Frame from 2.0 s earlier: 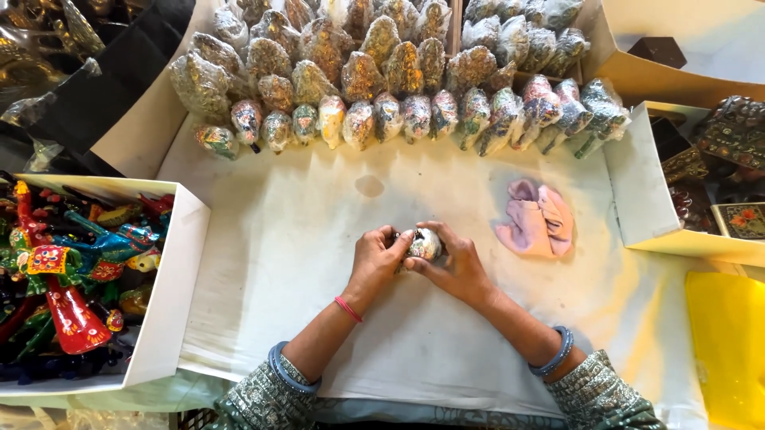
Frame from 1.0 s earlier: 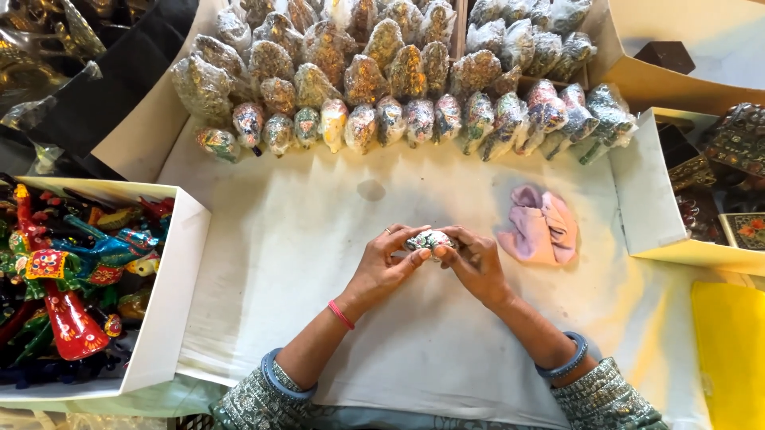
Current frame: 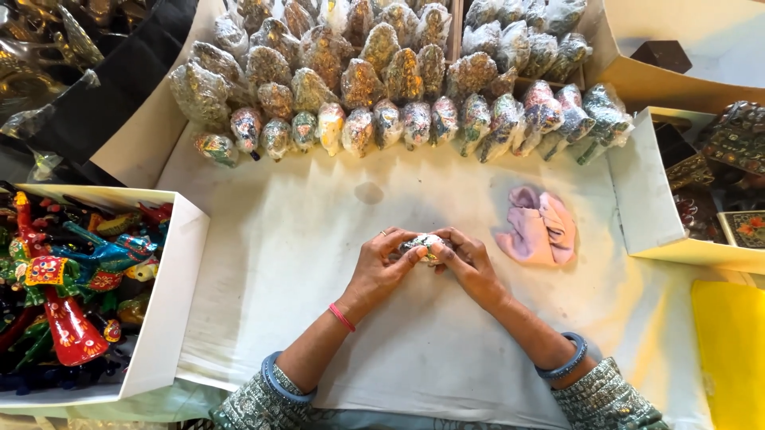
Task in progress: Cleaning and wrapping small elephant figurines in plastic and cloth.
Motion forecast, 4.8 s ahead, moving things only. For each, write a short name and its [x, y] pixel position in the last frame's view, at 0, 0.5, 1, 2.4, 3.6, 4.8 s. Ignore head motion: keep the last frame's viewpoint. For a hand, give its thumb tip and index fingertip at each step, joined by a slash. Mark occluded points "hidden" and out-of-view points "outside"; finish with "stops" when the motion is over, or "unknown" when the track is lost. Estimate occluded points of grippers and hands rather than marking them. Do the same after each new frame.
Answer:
plastic-wrapped elephant figurine: [426, 247] [433, 244] [435, 254] [429, 244] [418, 232] [399, 228]
left hand: [424, 250]/[422, 239] [423, 256]/[426, 236] [429, 259]/[420, 257] [433, 258]/[428, 236] [421, 246]/[416, 227] [408, 239]/[390, 222]
right hand: [437, 247]/[428, 240] [445, 240]/[433, 237] [449, 236]/[437, 253] [449, 234]/[430, 238] [426, 249]/[433, 214] [428, 244]/[435, 214]

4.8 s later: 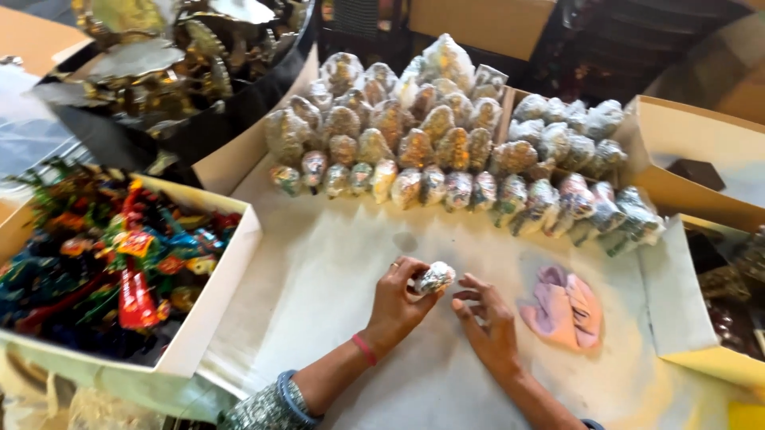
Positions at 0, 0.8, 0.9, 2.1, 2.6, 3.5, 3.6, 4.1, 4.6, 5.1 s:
plastic-wrapped elephant figurine: [435, 278] [453, 290] [457, 293] [464, 297] [461, 308] [372, 189] [333, 184] [260, 167] [261, 173] [259, 176]
left hand: [442, 290]/[428, 271] [441, 283]/[446, 273] [444, 290]/[449, 276] [448, 296]/[453, 275] [447, 304]/[453, 292] [433, 249]/[426, 236] [433, 249]/[433, 235] [438, 256]/[437, 242] [437, 259]/[436, 251] [436, 260]/[435, 251]
right hand: [458, 302]/[469, 275] [467, 314]/[461, 283] [471, 315]/[466, 281] [460, 315]/[475, 279] [451, 324]/[464, 286] [372, 205]/[378, 172] [330, 200]/[335, 165] [256, 185]/[254, 154] [259, 193]/[252, 150] [273, 187]/[254, 165]

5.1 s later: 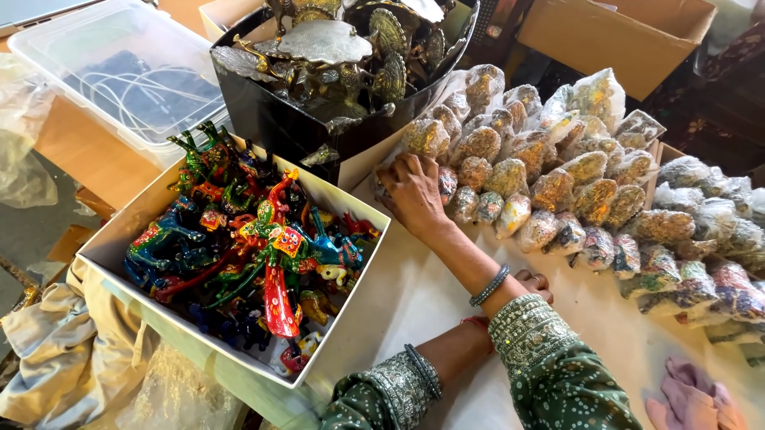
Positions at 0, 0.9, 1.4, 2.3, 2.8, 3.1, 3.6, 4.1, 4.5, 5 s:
plastic-wrapped elephant figurine: [381, 184] [371, 165] stops
pink cloth: [693, 399] [671, 397] outside [622, 339] [621, 339] [621, 342] [623, 342] [622, 343] [627, 355] [641, 352]
black and orange painted elephant figurine: hidden hidden hidden hidden hidden hidden hidden hidden [306, 281] [617, 345]
left hand: [545, 320]/[546, 308] [545, 335]/[551, 315] outside [203, 236]/[163, 181] [179, 200]/[152, 198] [201, 250]/[168, 231] [189, 210]/[199, 178] [175, 219]/[167, 195] [329, 282]/[313, 232] [603, 355]/[637, 317]
right hand: [393, 199]/[381, 172] [671, 410]/[686, 377] outside [621, 360]/[628, 336] [623, 360]/[628, 331] [623, 362]/[627, 334] [623, 363]/[627, 332] [625, 363]/[627, 335] [624, 370]/[636, 337] [656, 371]/[655, 347]

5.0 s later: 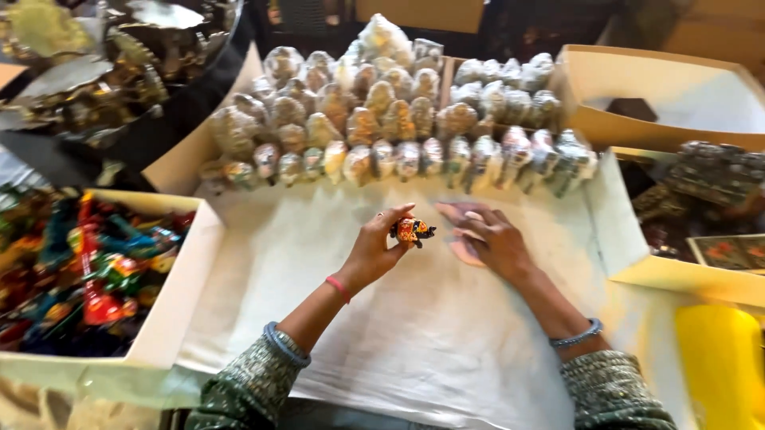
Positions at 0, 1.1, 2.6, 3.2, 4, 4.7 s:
pink cloth: [466, 232] [431, 243] [432, 218] [422, 230] [433, 274] [465, 241]
left hand: [411, 243]/[413, 203] [415, 250]/[417, 230] [403, 208]/[426, 211] [393, 213]/[437, 223] [433, 237]/[450, 255] [396, 214]/[432, 232]
right hand: [472, 240]/[462, 222] [423, 213]/[431, 216] [441, 240]/[444, 221] [423, 260]/[415, 237] [425, 264]/[431, 243] [477, 219]/[479, 221]

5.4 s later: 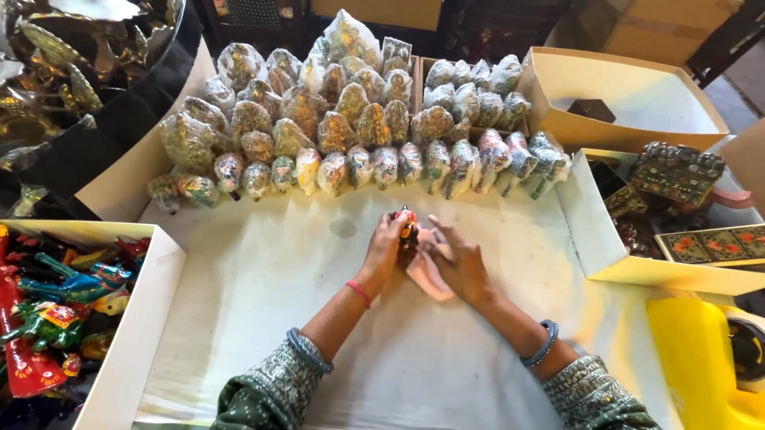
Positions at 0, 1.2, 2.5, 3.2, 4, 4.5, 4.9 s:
pink cloth: [432, 268] [431, 238] [444, 224] [420, 196] [420, 236] [425, 239] [431, 240]
black and orange painted elephant figurine: [408, 234] [420, 213] [423, 216] [402, 209] [406, 237] [408, 223] [415, 233]
left hand: [402, 215]/[408, 217] [418, 208]/[414, 209] [430, 221]/[422, 193] [413, 208]/[406, 204] [404, 211]/[421, 232] [395, 203]/[414, 209] [412, 208]/[419, 222]
right hand: [428, 246]/[434, 218] [422, 221]/[425, 194] [451, 201]/[460, 201] [418, 217]/[417, 191] [417, 226]/[418, 211] [420, 220]/[423, 205] [430, 216]/[432, 210]

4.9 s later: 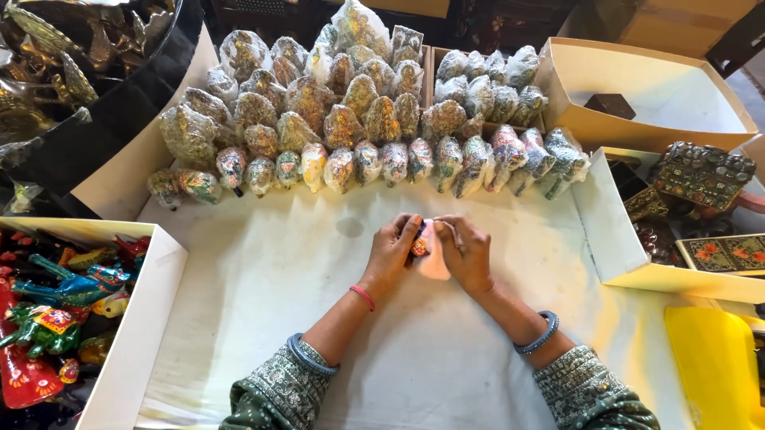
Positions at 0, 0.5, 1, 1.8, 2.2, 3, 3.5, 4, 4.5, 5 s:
pink cloth: [435, 252] [430, 251] [440, 253] [439, 243] [450, 244] [446, 255] [425, 241] [421, 235] [420, 250] [424, 259]
black and orange painted elephant figurine: [418, 244] [414, 237] [421, 241] [425, 217] [425, 225] [436, 235] [402, 221] [403, 244] [410, 255] [405, 238]
left hand: [415, 217]/[423, 231] [403, 211]/[417, 239] [409, 216]/[434, 228] [413, 217]/[415, 222] [408, 213]/[417, 212] [429, 233]/[433, 220] [411, 218]/[399, 201] [392, 209]/[412, 209] [403, 214]/[403, 199] [387, 209]/[394, 199]
right hand: [435, 226]/[437, 219] [434, 229]/[433, 211] [444, 220]/[446, 219] [427, 230]/[431, 206] [442, 220]/[449, 220] [454, 210]/[439, 224] [414, 241]/[423, 218] [413, 243]/[410, 216] [416, 240]/[410, 228] [409, 248]/[413, 230]

